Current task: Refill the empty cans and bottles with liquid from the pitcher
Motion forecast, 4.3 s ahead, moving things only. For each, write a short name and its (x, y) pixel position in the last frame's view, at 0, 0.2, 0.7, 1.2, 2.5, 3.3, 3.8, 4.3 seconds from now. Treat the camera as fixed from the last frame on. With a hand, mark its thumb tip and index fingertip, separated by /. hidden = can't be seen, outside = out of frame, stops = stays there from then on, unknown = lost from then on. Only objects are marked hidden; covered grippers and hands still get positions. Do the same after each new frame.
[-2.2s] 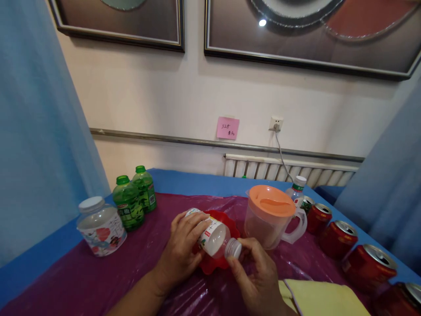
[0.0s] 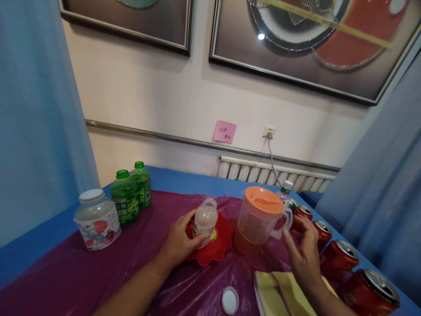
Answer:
clear pitcher with orange lid: (257, 221) (257, 221) (258, 217) (257, 204) (250, 197) stops
left hand: (205, 234)/(202, 211) (204, 234)/(200, 210) (205, 238)/(201, 215) (205, 242)/(203, 216) (205, 242)/(203, 220) stops
right hand: (285, 233)/(294, 220) (284, 209)/(280, 220) (275, 187)/(281, 203) (259, 171)/(277, 183) (243, 168)/(261, 174) (241, 166)/(262, 172) stops

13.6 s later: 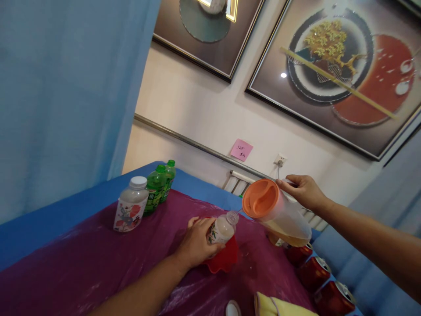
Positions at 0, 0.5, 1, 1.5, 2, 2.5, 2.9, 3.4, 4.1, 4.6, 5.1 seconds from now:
clear pitcher with orange lid: (276, 212) (277, 212) (276, 213) (275, 213) (275, 213) (275, 213) (275, 214) (274, 213) (266, 221) (265, 230) (274, 230)
left hand: (221, 248)/(218, 224) (222, 248)/(219, 224) (221, 248)/(219, 224) (222, 249)/(219, 224) (222, 249)/(220, 225) (222, 249)/(220, 225) (222, 249)/(219, 225) (222, 249)/(219, 225) (221, 247)/(220, 224) (220, 234)/(216, 215) (225, 233)/(218, 218)
right hand: (275, 183)/(296, 191) (274, 183)/(296, 191) (274, 183)/(296, 190) (273, 183)/(294, 191) (273, 183)/(294, 191) (272, 183)/(294, 191) (272, 184)/(294, 192) (271, 184)/(293, 191) (273, 192)/(286, 205) (288, 215)/(290, 232) (303, 247)/(299, 246)

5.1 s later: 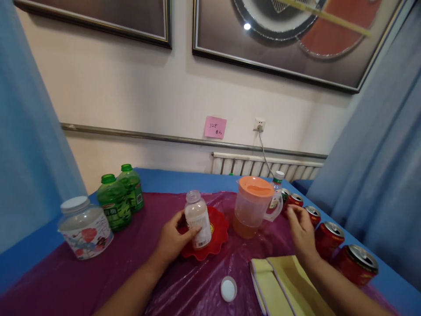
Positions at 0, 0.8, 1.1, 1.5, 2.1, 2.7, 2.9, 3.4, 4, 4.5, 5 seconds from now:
small clear bottle with white label: (198, 221) (197, 222) (200, 225) (203, 230) stops
white bottle cap: (228, 289) (223, 225) (223, 207) (218, 219) (220, 221) stops
left hand: (201, 226)/(194, 212) (199, 229)/(192, 209) (202, 237)/(198, 212) (204, 246)/(205, 219) stops
right hand: (284, 211)/(283, 209) (221, 235)/(213, 219) (222, 210)/(230, 206) (218, 227)/(217, 212) (214, 231)/(219, 214) (222, 229)/(220, 212) (221, 227)/(219, 213) (218, 228)/(222, 210) (224, 228)/(220, 211) (223, 231)/(219, 212) (217, 239)/(225, 213)

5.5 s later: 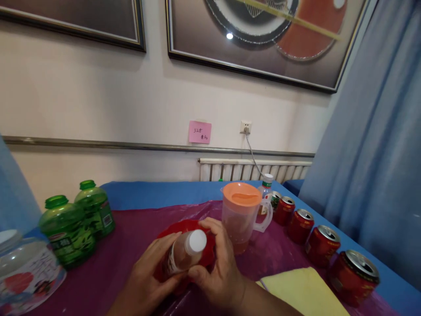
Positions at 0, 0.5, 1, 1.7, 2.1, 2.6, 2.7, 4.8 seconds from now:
small clear bottle with white label: (180, 254) (179, 252) (179, 254) (177, 248) (171, 248) (193, 270) (216, 265) (279, 226)
white bottle cap: (197, 241) (196, 241) (192, 245) (177, 222) (164, 215) (204, 214) (231, 208) (283, 203)
left hand: (186, 269)/(181, 237) (185, 268)/(180, 236) (185, 268)/(180, 237) (179, 260)/(169, 230) (173, 256)/(166, 233) (175, 272)/(179, 236) (176, 264)/(179, 237) (142, 242)/(147, 234)
right hand: (193, 269)/(203, 227) (196, 265)/(200, 228) (199, 262)/(194, 236) (193, 263)/(203, 224) (184, 256)/(192, 221) (193, 258)/(202, 230) (218, 248)/(225, 227) outside

